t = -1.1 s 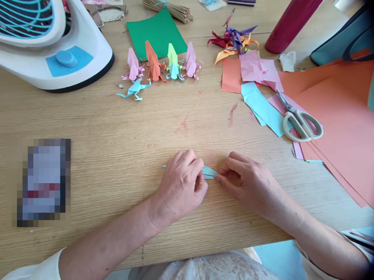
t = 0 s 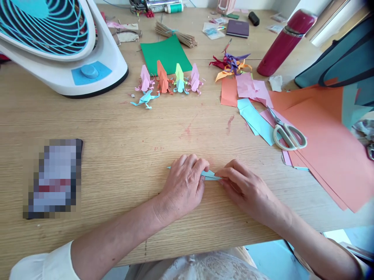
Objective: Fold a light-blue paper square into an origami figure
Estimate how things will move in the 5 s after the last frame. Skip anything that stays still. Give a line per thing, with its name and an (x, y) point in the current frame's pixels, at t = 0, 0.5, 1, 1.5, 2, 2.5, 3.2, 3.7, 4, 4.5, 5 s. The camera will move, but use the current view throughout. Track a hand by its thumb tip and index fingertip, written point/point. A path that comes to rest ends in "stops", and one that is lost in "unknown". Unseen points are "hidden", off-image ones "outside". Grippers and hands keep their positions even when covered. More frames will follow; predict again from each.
light-blue folded paper: (207, 175) (205, 175) (203, 174) (203, 173) (203, 173) (202, 174) (204, 174) (205, 175) (205, 182) (200, 187) (197, 186)
left hand: (200, 176)/(206, 174) (200, 176)/(206, 175) (195, 176)/(205, 175) (194, 177)/(205, 174) (194, 178)/(206, 174) (195, 179)/(206, 174) (202, 175)/(205, 173) (200, 174)/(204, 175) (199, 179)/(202, 181) (194, 183)/(198, 183) (191, 183)/(197, 184)
right hand: (225, 180)/(217, 180) (223, 192)/(209, 184) (224, 192)/(209, 183) (224, 191)/(202, 182) (223, 192)/(201, 182) (223, 191)/(201, 182) (229, 192)/(209, 183) (225, 197)/(210, 186) (226, 207)/(208, 194) (222, 215)/(204, 204) (218, 210)/(203, 196)

